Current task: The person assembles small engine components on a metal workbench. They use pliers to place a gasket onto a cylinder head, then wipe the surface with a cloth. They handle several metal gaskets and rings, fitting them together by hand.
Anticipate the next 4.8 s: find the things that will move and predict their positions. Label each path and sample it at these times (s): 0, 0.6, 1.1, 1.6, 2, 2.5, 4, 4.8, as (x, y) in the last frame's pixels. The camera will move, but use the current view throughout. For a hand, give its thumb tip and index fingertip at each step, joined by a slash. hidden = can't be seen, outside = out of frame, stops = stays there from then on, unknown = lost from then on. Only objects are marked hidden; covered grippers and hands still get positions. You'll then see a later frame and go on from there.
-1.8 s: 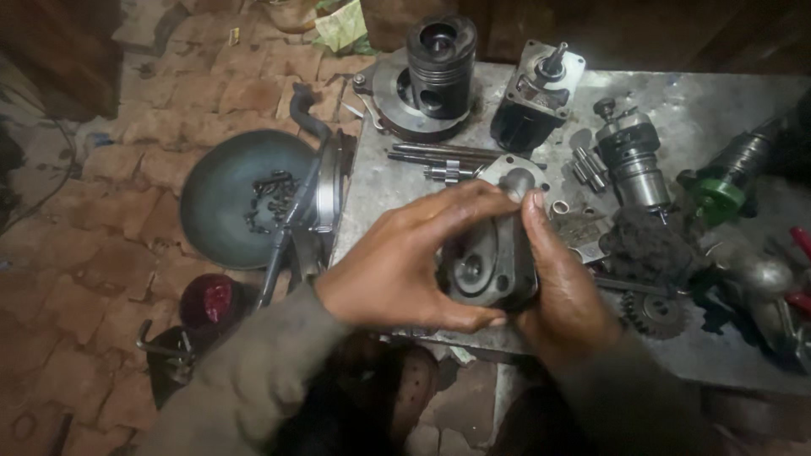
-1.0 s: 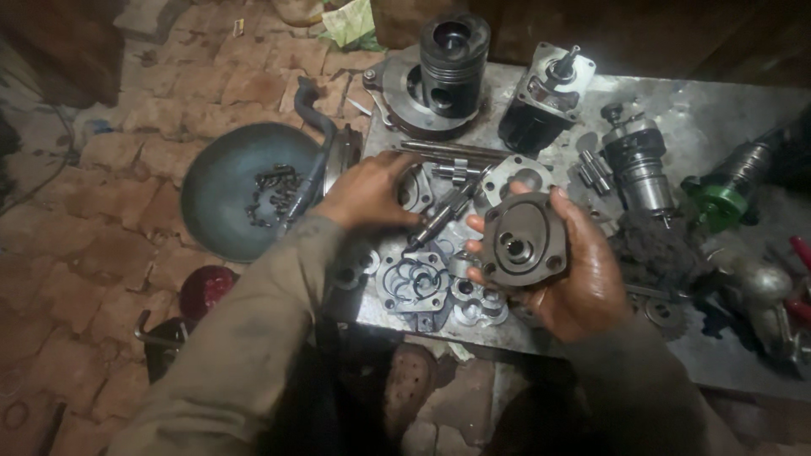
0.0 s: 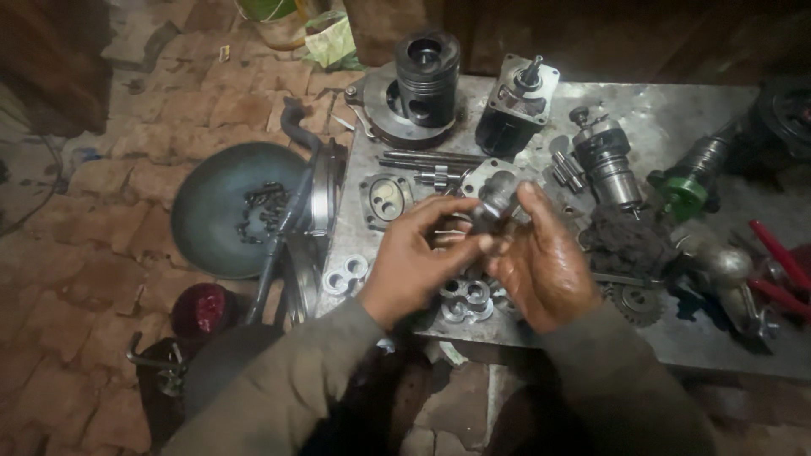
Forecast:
metal pump cover plate with oval groove: (387, 199) (387, 199) (387, 199) (389, 200) (379, 192) (396, 255) (400, 264) (409, 286)
metal pump cover plate with black seal: (495, 205) (447, 174) (478, 179) (553, 190) (518, 189) (502, 206) stops
red-handled pliers: (782, 279) (782, 279) (782, 279) (782, 279) (782, 279) (782, 279) (505, 281) (527, 232)
thin black rubber O-ring: (387, 199) hidden hidden hidden (380, 192) hidden (392, 267) (396, 287)
left hand: (484, 246)/(479, 204) (434, 184)/(430, 183) (390, 175)/(381, 156) (394, 229)/(392, 168) (396, 224)/(368, 159) (368, 270)/(383, 223) (444, 305)/(381, 210) (445, 330)/(391, 227)
right hand: (528, 182)/(495, 189) (454, 183)/(469, 144) (485, 183)/(508, 136) (563, 201)/(596, 158) (527, 193)/(550, 165) (551, 193)/(571, 174) (626, 212)/(563, 241) (539, 173)/(519, 168)

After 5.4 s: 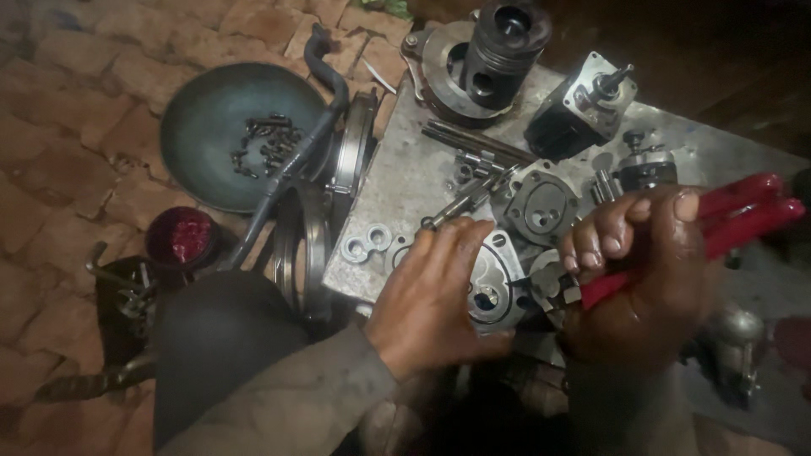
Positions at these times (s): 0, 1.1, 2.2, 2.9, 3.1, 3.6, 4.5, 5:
metal pump cover plate with oval groove: (489, 284) (494, 291) (479, 281) (486, 288) (515, 307) (596, 308) (584, 303) (583, 305)
red-handled pliers: (646, 260) (605, 225) (638, 259) (732, 334) (753, 333) (757, 320) (729, 306) (724, 309)
thin black rubber O-ring: (488, 285) hidden (479, 281) (482, 290) (512, 308) (593, 308) (584, 303) (583, 305)
left hand: (504, 344)/(483, 219) (490, 353)/(500, 240) (497, 334)/(479, 223) (495, 347)/(484, 238) (520, 365)/(519, 249) (585, 358)/(619, 249) (587, 357)/(593, 250) (583, 356)/(590, 254)
right hand: (697, 198)/(643, 225) (590, 176)/(577, 203) (682, 205)/(632, 243) (801, 296)/(758, 310) outside/(789, 302) outside/(774, 290) (778, 265)/(745, 280) (769, 258)/(737, 282)

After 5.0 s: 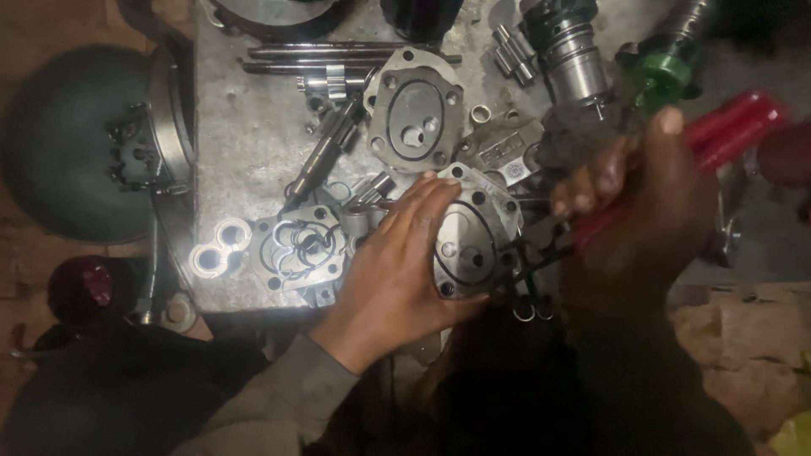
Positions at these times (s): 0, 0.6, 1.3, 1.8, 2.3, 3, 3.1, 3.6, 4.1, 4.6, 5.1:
red-handled pliers: (634, 200) (633, 194) (636, 191) (625, 213) (529, 200) (443, 172) (465, 170) (647, 130) (627, 201) (613, 282) (585, 334)
left hand: (485, 302)/(453, 181) (480, 300)/(456, 188) (480, 302)/(454, 192) (479, 301)/(454, 193) (491, 299)/(452, 190) (488, 295)/(434, 199) (485, 294)/(439, 188) (488, 301)/(451, 199) (509, 324)/(505, 226) (465, 351)/(508, 272) (505, 403)/(526, 361)
right hand: (671, 118)/(635, 165) (673, 109)/(634, 159) (665, 114)/(641, 124) (636, 141)/(630, 156) (479, 160)/(491, 178) (388, 191)/(411, 201) (427, 183)/(430, 188) (665, 21)/(635, 66) (701, 81)/(591, 117) (674, 186)/(619, 122) (702, 286)/(644, 259)

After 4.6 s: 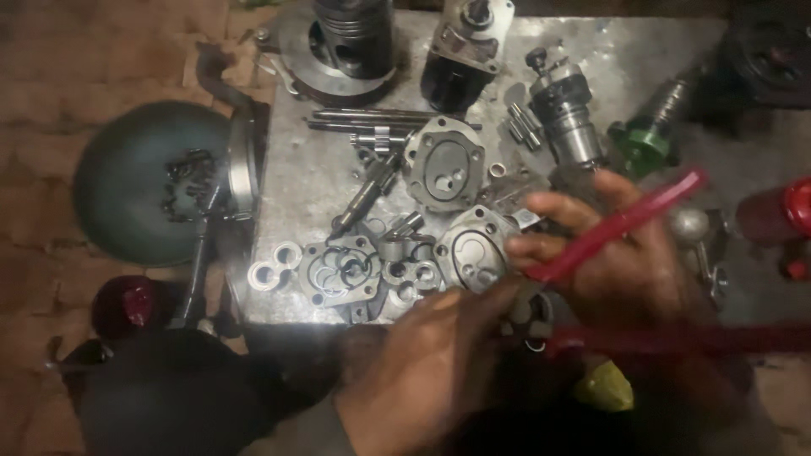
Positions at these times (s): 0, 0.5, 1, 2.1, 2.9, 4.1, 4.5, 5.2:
red-handled pliers: (596, 291) (578, 337) (547, 320) (654, 256) (608, 222) (617, 223) (608, 218) (606, 211)
left hand: (481, 346)/(516, 277) (514, 399)/(532, 369) (530, 406)/(505, 435) (485, 314)/(465, 298) (494, 335)/(459, 219) (495, 336)/(459, 218) (493, 330)/(461, 216) (501, 329)/(471, 224)
right hand: (636, 223)/(596, 180) (660, 294)/(617, 275) (637, 261)/(548, 245) (690, 199)/(645, 215) (652, 163)/(610, 186) (664, 164)/(622, 187) (633, 157)/(602, 186) (632, 159)/(601, 183)

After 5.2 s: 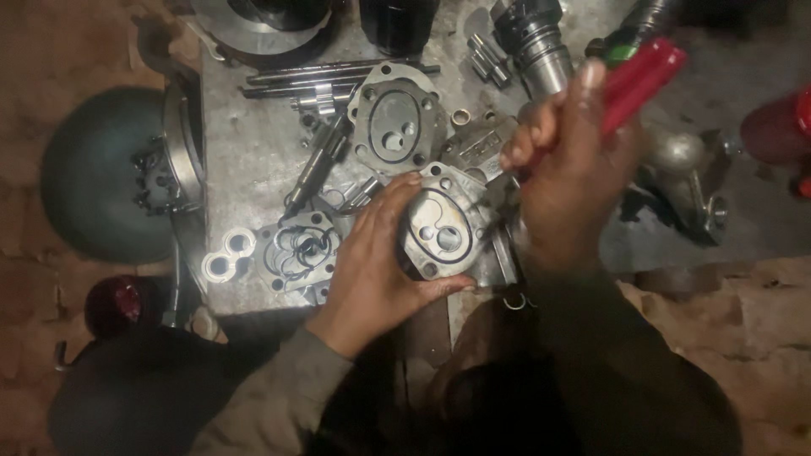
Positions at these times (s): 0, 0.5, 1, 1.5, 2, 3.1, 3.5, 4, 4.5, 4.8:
metal pump cover plate with oval groove: (438, 228) (439, 232) (440, 234) (437, 235) (435, 228) (440, 230) (446, 238) (450, 234) (453, 229) (459, 233)
red-handled pliers: (568, 146) (561, 135) (560, 134) (562, 135) (553, 134) (516, 141) (518, 126) (532, 118) (537, 136) (554, 144)
thin black rubber O-ring: (438, 227) (438, 231) (440, 232) (436, 233) (434, 228) (439, 229) (440, 238) (451, 236) (455, 228) (460, 231)
left hand: (471, 291)/(418, 181) (471, 291)/(413, 187) (471, 291)/(415, 187) (471, 292)/(414, 190) (464, 288)/(411, 190) (465, 286)/(417, 201) (466, 295)/(425, 181) (447, 204)/(456, 183) (453, 197)/(470, 183) (460, 190)/(469, 184)
right hand: (593, 74)/(561, 110) (599, 52)/(570, 88) (590, 50)/(569, 87) (586, 60)/(566, 93) (575, 60)/(559, 91) (489, 71)/(496, 87) (515, 40)/(500, 84) (528, 38)/(520, 59) (519, 67)/(512, 87) (550, 69)/(531, 96)

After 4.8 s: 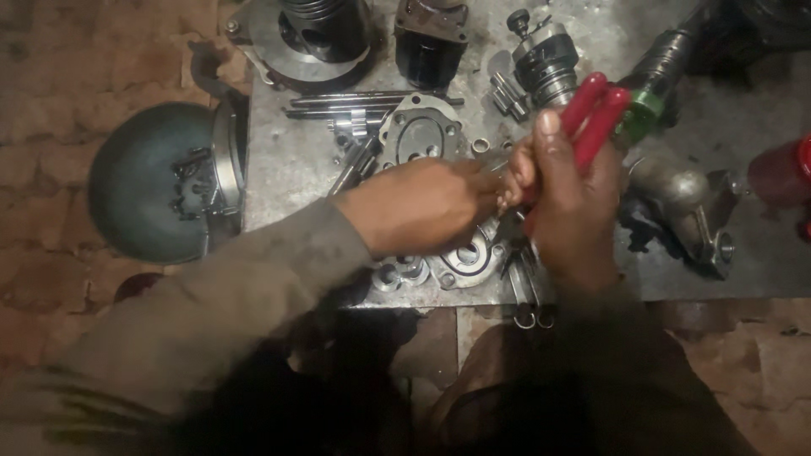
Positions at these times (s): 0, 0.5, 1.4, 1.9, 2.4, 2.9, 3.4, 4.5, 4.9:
metal pump cover plate with oval groove: (466, 253) (463, 254) (435, 229) (435, 229) (435, 229) (435, 229) (435, 229) (372, 149) (407, 185)
red-handled pliers: (551, 177) (561, 192) (609, 176) (603, 178) (585, 186) (570, 180) (578, 160) (636, 163) (647, 159)
thin black rubber O-ring: (468, 251) (466, 253) (372, 238) (392, 231) (387, 227) (273, 183) (271, 176) stops
left hand: (470, 214)/(478, 209) (458, 239)/(473, 217) (365, 239)/(362, 224) (387, 225)/(386, 206) (387, 190)/(378, 184) (281, 158)/(283, 149) (359, 241)/(352, 197) (323, 82)/(400, 98) (426, 202)/(425, 145)
right hand: (548, 115)/(534, 135) (568, 122)/(542, 145) (648, 105)/(606, 128) (625, 99)/(591, 126) (583, 114)/(562, 132) (576, 114)/(558, 140) (606, 97)/(571, 123) (704, 71)/(627, 102) (711, 75)/(642, 115)

